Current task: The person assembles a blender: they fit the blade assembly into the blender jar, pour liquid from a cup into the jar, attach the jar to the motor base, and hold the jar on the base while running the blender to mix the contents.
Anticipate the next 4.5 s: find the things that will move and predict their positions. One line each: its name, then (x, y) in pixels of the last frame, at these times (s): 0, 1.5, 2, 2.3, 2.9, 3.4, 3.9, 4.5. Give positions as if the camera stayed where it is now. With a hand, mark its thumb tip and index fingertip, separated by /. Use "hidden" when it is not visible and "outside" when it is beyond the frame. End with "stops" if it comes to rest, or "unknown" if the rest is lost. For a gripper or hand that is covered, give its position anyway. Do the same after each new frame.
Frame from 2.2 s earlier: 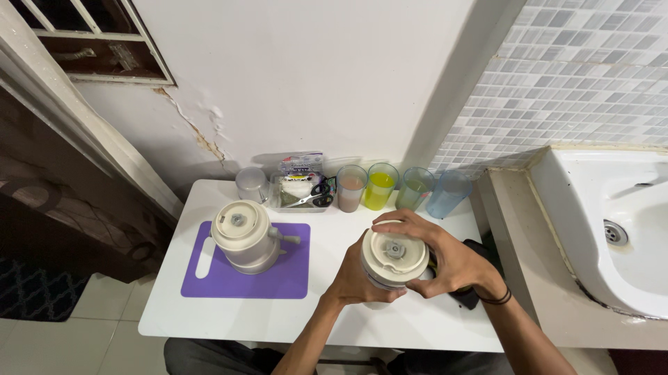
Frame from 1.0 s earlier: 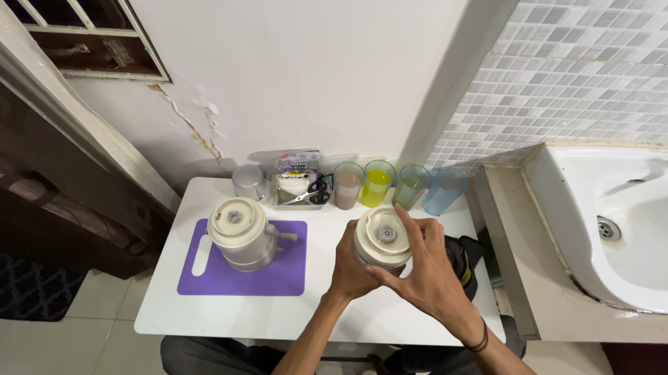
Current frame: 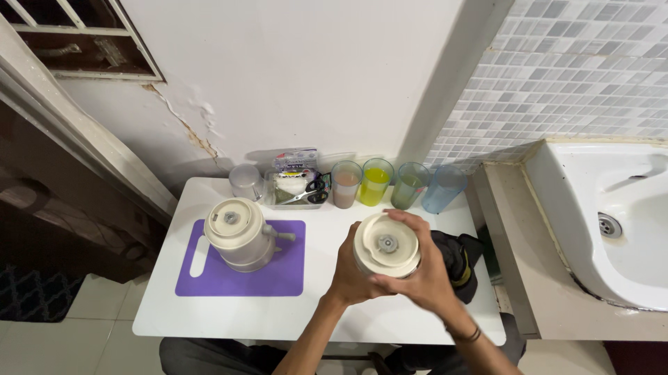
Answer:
cream blade assembly lid: (387, 246) (385, 245) (390, 274) (386, 263) (369, 258) (383, 270) (374, 243) (380, 257)
tall clear blender jar: (378, 269) (376, 273) (375, 305) (375, 291) (365, 284) (370, 302) (369, 273) (372, 286)
left hand: (404, 281)/(380, 226) (406, 277)/(374, 227) (385, 318)/(399, 251) (390, 309)/(388, 240) (388, 294)/(373, 234) (375, 316)/(390, 252) (394, 276)/(369, 226) (386, 302)/(382, 234)
right hand: (370, 281)/(393, 217) (354, 286)/(414, 235) (431, 313)/(378, 214) (389, 313)/(373, 227) (370, 305)/(407, 243) (407, 321)/(352, 237) (351, 284)/(401, 219) (380, 305)/(367, 225)

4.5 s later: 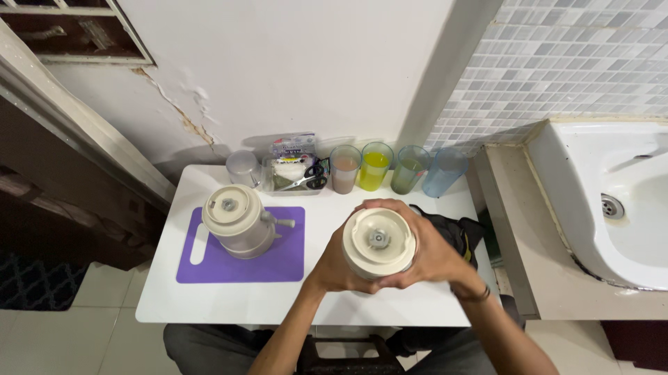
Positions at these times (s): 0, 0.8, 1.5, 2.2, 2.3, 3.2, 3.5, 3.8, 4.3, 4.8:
cream blade assembly lid: (379, 241) (385, 253) (381, 228) (409, 197) (409, 195) stops
tall clear blender jar: (372, 270) (377, 280) (374, 254) (399, 219) stops
cream blender base with hand crank: (239, 221) (239, 221) (239, 221) (239, 221) (239, 221) (239, 221) (239, 221) (239, 221) (239, 218) (273, 223)
purple cutting board: (241, 248) (241, 248) (241, 248) (241, 248) (241, 248) (241, 248) (241, 248) (238, 248) (236, 248) (267, 253)
left hand: (386, 285)/(381, 218) (385, 297)/(391, 235) (400, 267)/(378, 210) (430, 214)/(390, 184) (430, 214)/(390, 184) (310, 257)/(305, 246) (233, 257)/(225, 249) (220, 248)/(193, 234) (216, 247)/(191, 230) (252, 254)/(229, 237)
right hand: (379, 288)/(367, 208) (386, 299)/(369, 219) (391, 269)/(411, 194) (387, 235)/(405, 197) (389, 233)/(400, 197) (335, 268)/(340, 247) (282, 258)/(296, 237) (289, 242)/(303, 227) (286, 240)/(303, 228) (321, 246)/(329, 233)

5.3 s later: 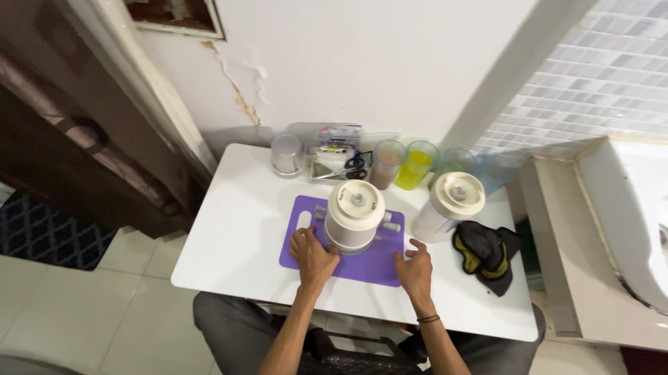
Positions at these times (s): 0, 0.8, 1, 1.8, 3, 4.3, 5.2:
cream blade assembly lid: (458, 195) (458, 195) (458, 195) (458, 194) (404, 191) (369, 199) (368, 203)
tall clear blender jar: (435, 221) (435, 221) (435, 221) (438, 217) (445, 191) (391, 170) (388, 180)
cream blender base with hand crank: (354, 217) (359, 216) (360, 216) (365, 215) (358, 208) (361, 229) (362, 231)
left hand: (333, 246)/(313, 224) (372, 252)/(331, 216) (374, 245)/(334, 214) (376, 244)/(336, 197) (430, 213)/(397, 163) (383, 228)/(359, 173) (383, 229)/(358, 181)
right hand: (394, 252)/(413, 239) (417, 217)/(473, 211) (388, 259)/(413, 243) (416, 220)/(467, 194) (442, 235)/(406, 220) (358, 199)/(408, 156) (357, 212)/(398, 164)

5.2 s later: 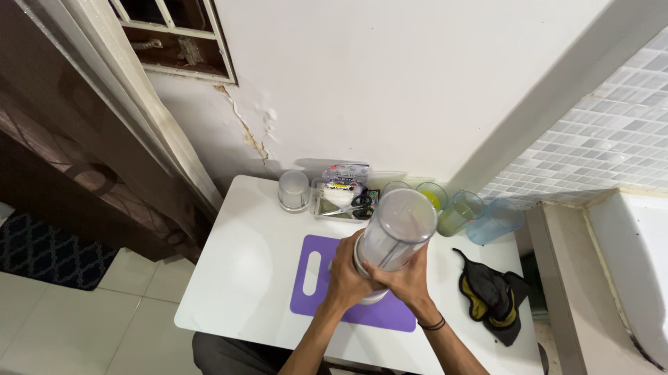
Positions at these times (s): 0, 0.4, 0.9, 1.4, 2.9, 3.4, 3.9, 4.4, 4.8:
tall clear blender jar: (397, 229) (402, 225) (397, 228) (394, 226) (397, 224) (396, 225) (389, 223) (388, 219) (388, 217)
cream blender base with hand crank: (368, 283) (371, 284) (369, 285) (373, 286) (363, 286) (373, 291) stops
left hand: (390, 281)/(366, 229) (390, 283)/(367, 230) (388, 289)/(367, 231) (391, 286)/(367, 228) (344, 279)/(336, 251) (397, 294)/(365, 228) (398, 279)/(367, 234) stops
right hand: (364, 266)/(408, 217) (366, 261)/(414, 218) (370, 270)/(388, 222) (375, 274)/(385, 225) (367, 295)/(401, 254) (408, 279)/(412, 256) (406, 293)/(405, 278) (427, 314)/(420, 301) (436, 247)/(431, 231)

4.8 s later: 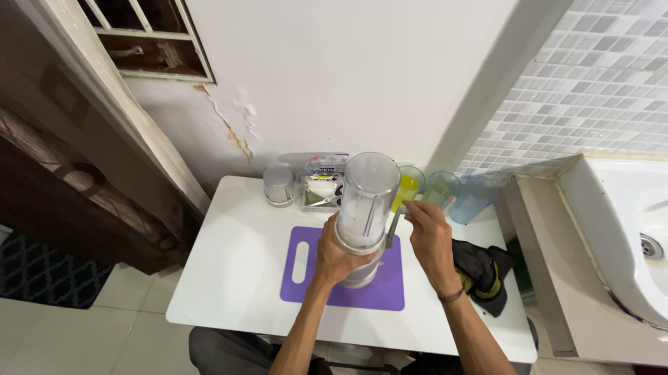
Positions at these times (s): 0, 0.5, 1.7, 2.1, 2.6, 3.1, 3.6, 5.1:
cream blade assembly lid: (359, 239) (360, 236) (370, 258) stops
tall clear blender jar: (367, 197) (368, 195) (382, 212) stops
cream blender base with hand crank: (358, 268) (358, 266) (363, 282) (364, 281) (364, 280) (366, 279) (365, 280) (369, 283)
black and yellow cloth: (481, 274) (481, 274) (481, 274) (480, 272) (465, 275) stops
left hand: (377, 252)/(345, 211) (377, 250)/(347, 209) (369, 308)/(330, 261) (382, 292)/(341, 240) (385, 293)/(333, 239) (385, 296)/(342, 246) (385, 297)/(339, 245) (387, 276)/(352, 226)
right hand: (411, 216)/(405, 201) (390, 227)/(385, 211) (386, 296)/(410, 270) (452, 267)/(473, 248) (390, 300)/(415, 275) (389, 296)/(410, 268) (388, 301)/(410, 272) (401, 274)/(403, 259)

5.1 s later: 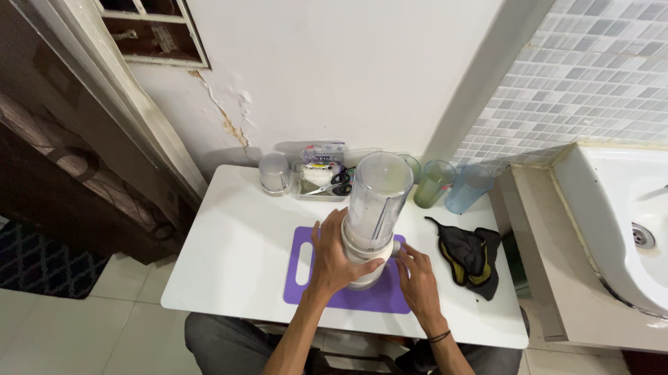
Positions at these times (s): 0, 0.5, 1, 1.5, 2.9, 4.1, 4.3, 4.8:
right hand: (395, 261)/(397, 247) (398, 269)/(396, 256) (416, 296)/(411, 283) (419, 220)/(414, 206) (422, 279)/(423, 265) (400, 284)/(400, 272) (409, 300)/(407, 287) (420, 224)/(417, 210)

